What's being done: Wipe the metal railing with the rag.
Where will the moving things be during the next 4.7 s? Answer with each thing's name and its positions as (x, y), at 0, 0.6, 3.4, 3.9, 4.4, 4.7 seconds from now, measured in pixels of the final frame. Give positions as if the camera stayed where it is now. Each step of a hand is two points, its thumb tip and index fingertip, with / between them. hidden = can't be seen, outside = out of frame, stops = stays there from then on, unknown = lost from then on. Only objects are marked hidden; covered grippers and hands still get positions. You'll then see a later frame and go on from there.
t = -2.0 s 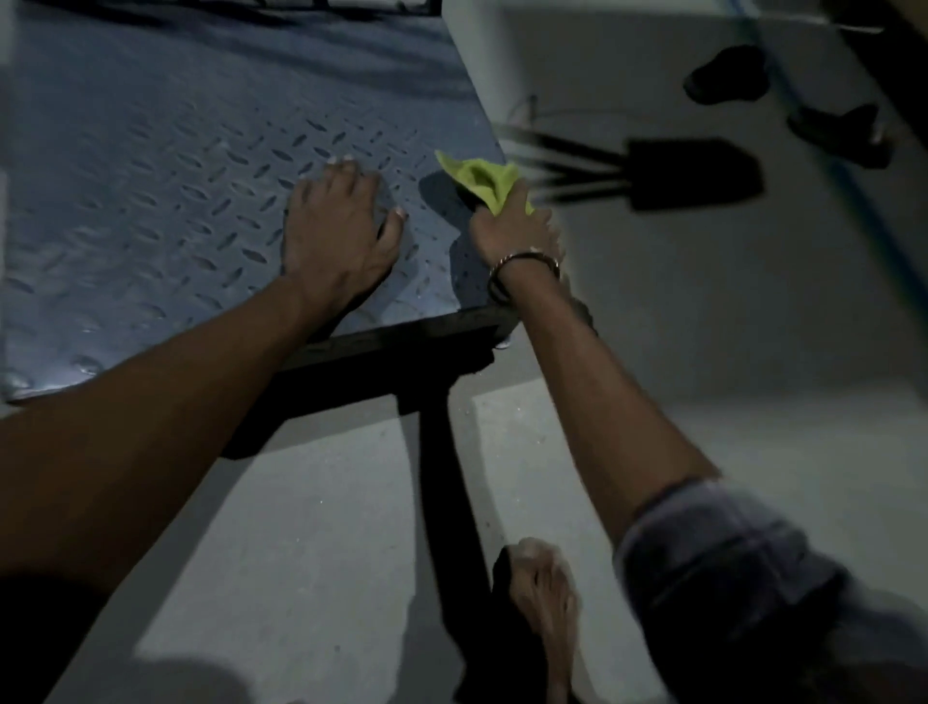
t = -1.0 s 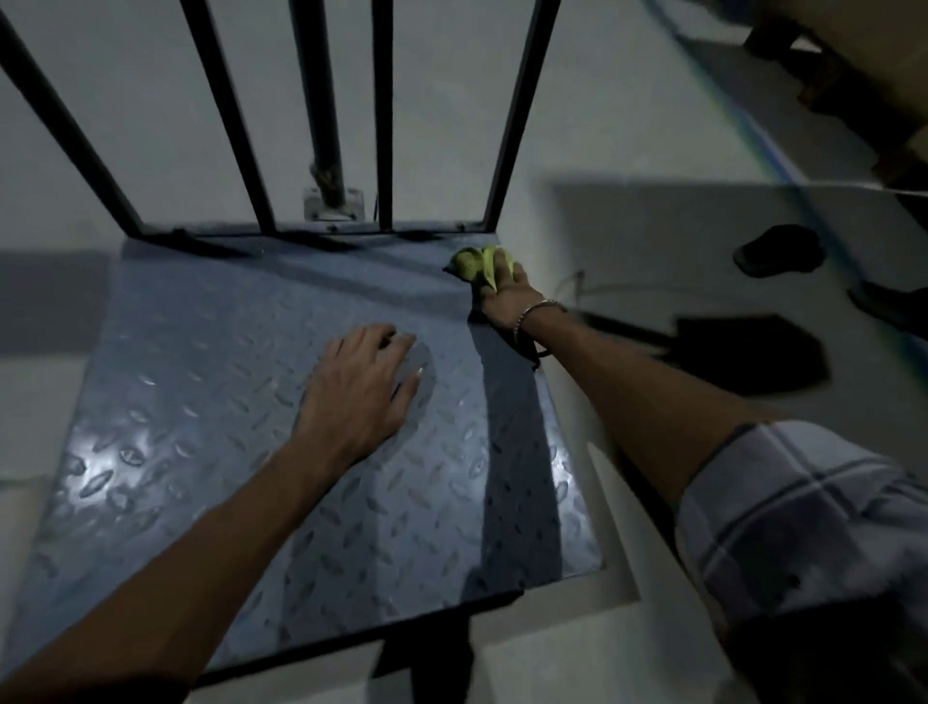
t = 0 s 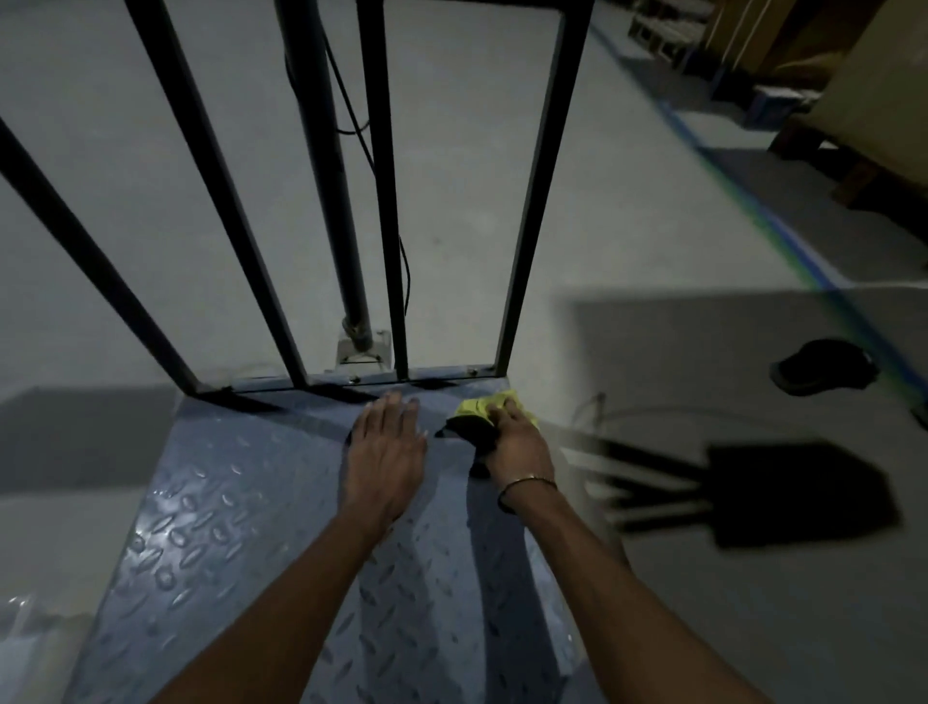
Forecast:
yellow-green rag: (486, 412) (594, 54) hidden hidden (571, 36) outside
left hand: (416, 434)/(403, 404) (457, 333)/(451, 320) unknown
right hand: (491, 446)/(488, 407) (567, 130)/(638, 33) unknown

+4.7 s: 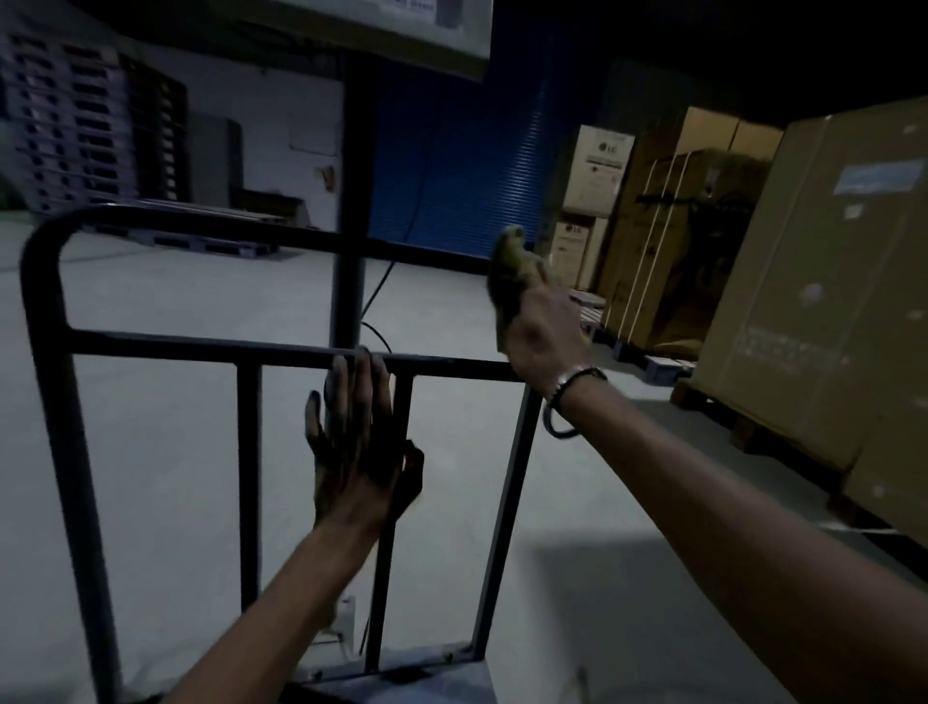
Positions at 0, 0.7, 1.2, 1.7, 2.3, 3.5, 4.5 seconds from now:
yellow-green rag: (509, 279) (495, 277) (380, 259) (370, 242) (130, 217) (182, 339) (430, 354)
left hand: (400, 449)/(368, 362) (341, 400)/(304, 312) (274, 401)/(204, 306) (253, 405)/(138, 322) (249, 412)/(122, 335) (114, 435)/(76, 327) (343, 435)/(348, 340)
right hand: (514, 304)/(512, 255) (506, 312)/(508, 269) (403, 283)/(389, 234) (332, 266)/(346, 237) (64, 286)/(28, 242) (199, 371)/(153, 330) (416, 405)/(388, 339)

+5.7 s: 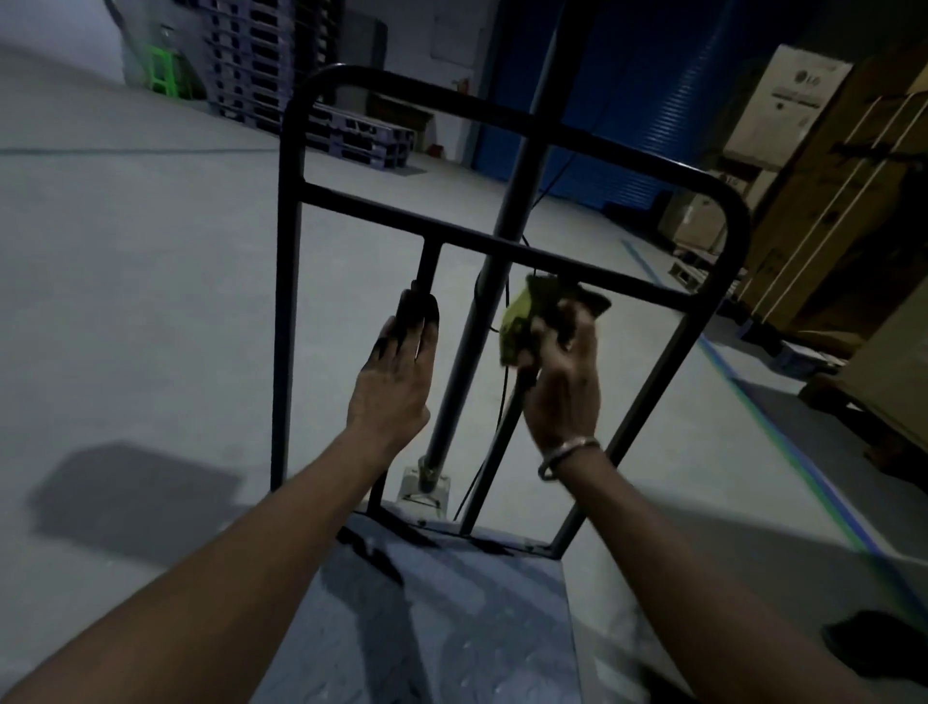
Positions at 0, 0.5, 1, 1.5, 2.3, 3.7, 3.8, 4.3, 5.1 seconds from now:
yellow-green rag: (539, 312) (508, 400) (481, 484) (504, 422) (422, 476) (429, 432) (437, 355) (409, 341) (389, 396)
left hand: (397, 392)/(421, 314) (401, 399)/(420, 318) (388, 423)/(410, 342) (387, 419)/(409, 346) (398, 421)/(406, 343) (324, 378)/(352, 299) (292, 362)/(299, 275) (272, 390)/(284, 298) (274, 371)/(282, 280)
right hand: (534, 356)/(533, 330) (522, 425)/(519, 398) (484, 495)/(489, 477) (490, 448)/(515, 432) (440, 524)/(439, 499) (442, 454)/(434, 417) (441, 388)/(446, 343) (430, 381)/(401, 342) (409, 434)/(383, 419)

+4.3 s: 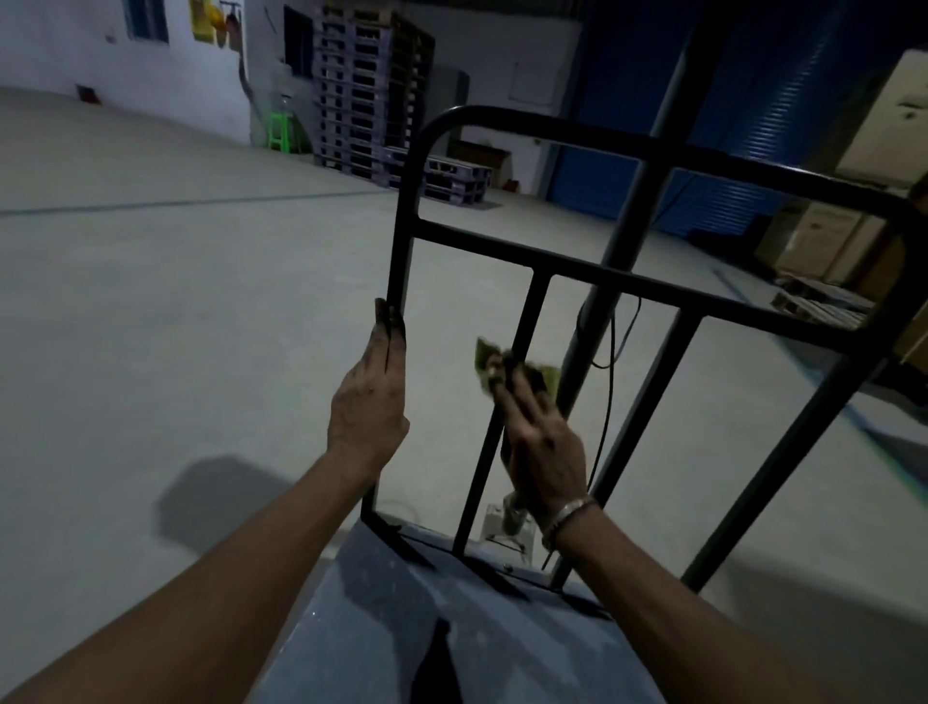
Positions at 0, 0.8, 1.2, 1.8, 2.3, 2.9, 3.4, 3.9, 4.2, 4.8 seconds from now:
yellow-green rag: (510, 375) (485, 430) (511, 375) (509, 357) (479, 456) (474, 492) (397, 517) (413, 530) (409, 493) (407, 267)
left hand: (375, 418)/(391, 329) (378, 400)/(392, 311) (399, 400)/(387, 327) (389, 402)/(388, 338) (391, 396)/(383, 331) (384, 407)/(383, 336) (385, 407)/(384, 343) (383, 408)/(382, 341) (381, 408)/(370, 344) (381, 454)/(382, 439)
right hand: (532, 417)/(503, 375) (506, 471)/(478, 454) (491, 429)/(478, 382) (483, 410)/(478, 361) (481, 501)/(457, 474) (469, 529)/(466, 499) (391, 531)/(406, 500) (377, 547)/(390, 537) (405, 516)/(402, 492) (411, 308)/(382, 300)

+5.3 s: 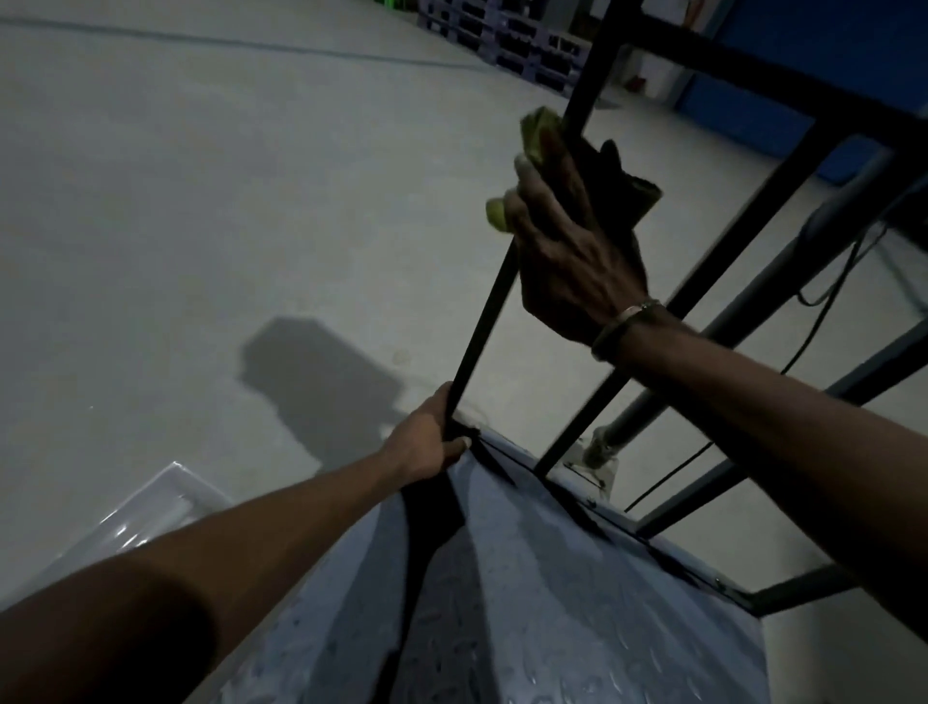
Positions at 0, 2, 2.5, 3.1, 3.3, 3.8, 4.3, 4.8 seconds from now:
yellow-green rag: (573, 174) outside outside outside outside outside outside outside
left hand: (464, 445)/(460, 386) (611, 111)/(580, 100) outside outside outside outside (712, 18)/outside (707, 1)/outside
right hand: (547, 244)/(518, 203) outside outside outside outside outside outside outside

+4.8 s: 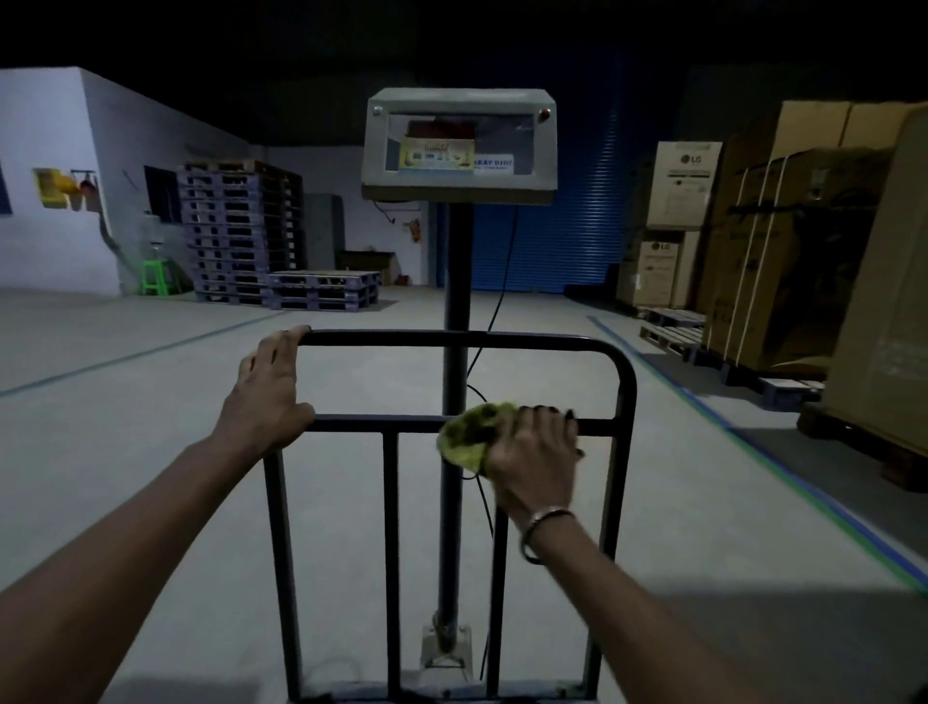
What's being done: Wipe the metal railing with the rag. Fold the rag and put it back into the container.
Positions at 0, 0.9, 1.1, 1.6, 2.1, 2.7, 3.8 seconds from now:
yellow-green rag: (478, 435) (272, 464) (278, 464) (506, 447) (478, 426) (507, 442) outside
left hand: (299, 414)/(305, 333) (295, 407)/(303, 328) (292, 406)/(304, 329) (292, 409)/(304, 332) (312, 409)/(304, 338) (318, 403)/(308, 333) outside
right hand: (513, 425)/(517, 433) (302, 439)/(316, 422) (305, 445)/(307, 431) (527, 458)/(522, 418) (509, 438)/(515, 441) (550, 467)/(542, 416) outside

